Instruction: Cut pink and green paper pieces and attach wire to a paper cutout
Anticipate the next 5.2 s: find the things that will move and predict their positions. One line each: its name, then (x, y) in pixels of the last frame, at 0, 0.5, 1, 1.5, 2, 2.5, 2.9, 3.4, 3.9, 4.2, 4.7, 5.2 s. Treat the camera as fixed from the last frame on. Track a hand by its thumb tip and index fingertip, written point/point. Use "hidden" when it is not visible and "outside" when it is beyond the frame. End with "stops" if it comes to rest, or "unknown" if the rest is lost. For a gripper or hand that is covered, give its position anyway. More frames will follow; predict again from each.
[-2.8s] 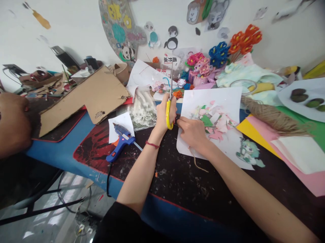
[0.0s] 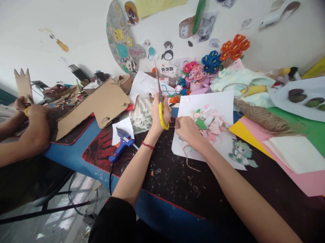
yellow-handled scissors: (161, 101) (163, 105) (164, 104) (166, 108) (167, 111) (166, 109) (168, 110) (171, 112) (172, 110) (171, 112) (162, 108) (161, 108)
left hand: (168, 99)/(168, 99) (167, 102)/(168, 106) (168, 101)/(168, 104) (171, 106)/(169, 108) (171, 108)/(171, 112) (171, 106)/(171, 108) (173, 109)/(172, 111) (174, 108)/(173, 110) (176, 107)/(176, 109) (175, 107)/(175, 109) (167, 104)/(168, 108) (165, 105)/(166, 109)
right hand: (180, 127)/(177, 127) (181, 130)/(177, 129) (181, 130)/(177, 129) (181, 129)/(178, 128) (180, 130)/(178, 130) (180, 131)/(177, 131) (181, 133)/(178, 132) (181, 135)/(179, 134) (182, 136)/(178, 136) (182, 135)/(178, 136) (181, 130)/(179, 133) (176, 129)/(175, 130)

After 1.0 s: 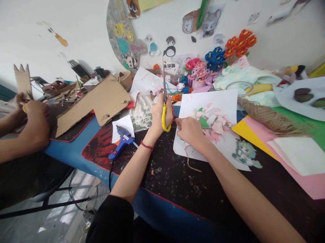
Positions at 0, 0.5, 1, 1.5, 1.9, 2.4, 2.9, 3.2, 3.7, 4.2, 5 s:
yellow-handled scissors: (165, 102) (167, 106) (168, 109) (168, 107) (170, 108) (172, 110) (173, 108) (173, 110) (163, 106) stops
left hand: (170, 99)/(170, 102) (172, 104)/(170, 106) (173, 107)/(172, 110) (173, 104)/(172, 106) (174, 107)/(173, 109) (176, 106)/(175, 108) (178, 105)/(177, 107) (177, 105)/(176, 108) (169, 102)/(170, 106) (167, 103)/(167, 107) (167, 103)/(167, 108)
right hand: (182, 129)/(179, 127) (183, 128)/(179, 126) (181, 129)/(179, 129) (181, 129)/(178, 129) (182, 132)/(179, 131) (183, 134)/(180, 133) (183, 135)/(179, 135) (183, 134)/(179, 135) (183, 129)/(180, 131) (177, 128)/(176, 129) (177, 126)/(176, 126)

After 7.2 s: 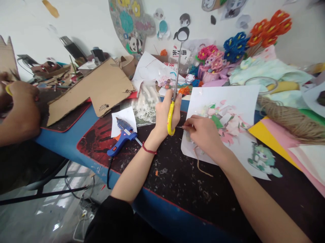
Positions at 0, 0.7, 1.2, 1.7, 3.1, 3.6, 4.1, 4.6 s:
yellow-handled scissors: (174, 99) (172, 100) (178, 101) (179, 102) (162, 95) (165, 96) (176, 102) (179, 104)
left hand: (181, 95)/(178, 103) (179, 95)/(178, 101) (185, 98)/(181, 105) (188, 98)/(183, 106) (169, 89)/(171, 93) (172, 90)/(173, 94) (185, 98)/(181, 105) (187, 101)/(182, 108)
right hand: (186, 126)/(184, 129) (187, 125)/(183, 129) (189, 128)/(184, 130) (187, 130)/(188, 132) (184, 124)/(186, 128) (181, 130)/(183, 133) (184, 130)/(186, 134) (188, 131)/(185, 136)

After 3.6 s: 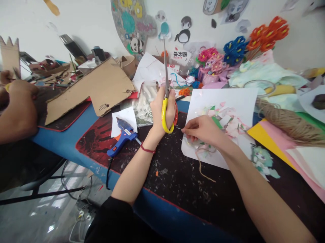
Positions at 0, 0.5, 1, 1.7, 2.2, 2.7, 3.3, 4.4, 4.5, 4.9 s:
yellow-handled scissors: (167, 97) (177, 102) (181, 105) (176, 102) (177, 104) (182, 107) (184, 109) (171, 101) (172, 101) (177, 103)
short thin wire: (179, 128) (181, 128) (181, 128) (178, 132) (182, 132) hidden hidden (187, 131) (186, 131) (182, 132)
left hand: (174, 91)/(175, 95) (187, 99)/(183, 106) (189, 102)/(183, 109) (183, 98)/(179, 106) (185, 101)/(183, 107) (189, 106)/(185, 111) (189, 108)/(186, 112) (179, 97)/(179, 104) (180, 97)/(180, 103) (185, 99)/(182, 106)
right hand: (181, 131)/(184, 134) (185, 131)/(186, 134) (189, 132)/(186, 136) (186, 133)/(185, 137) (190, 134)/(189, 138) (191, 134)/(189, 138) (193, 134)/(189, 138) (192, 131)/(191, 136) (189, 132)/(190, 136) (187, 133)/(189, 137)

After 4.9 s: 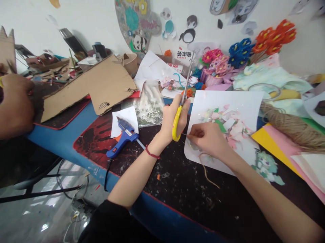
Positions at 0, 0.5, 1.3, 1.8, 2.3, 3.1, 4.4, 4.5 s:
yellow-handled scissors: (182, 104) (182, 104) (181, 104) (187, 110) (187, 110) (187, 111) (180, 106) (185, 108)
left hand: (192, 101)/(188, 107) (190, 101)/(185, 108) (191, 101)/(188, 107) (198, 107)/(193, 110) (195, 107)/(191, 112) (192, 108)/(191, 112) (187, 104)/(187, 109) (189, 105)/(188, 110)

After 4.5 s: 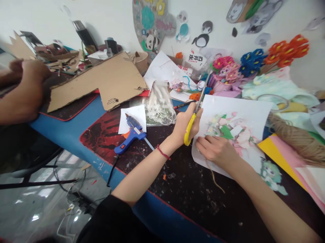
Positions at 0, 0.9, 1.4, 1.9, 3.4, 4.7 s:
right hand: (202, 140)/(202, 147) (201, 140)/(201, 146) (205, 141)/(202, 145) (207, 139)/(203, 142) stops

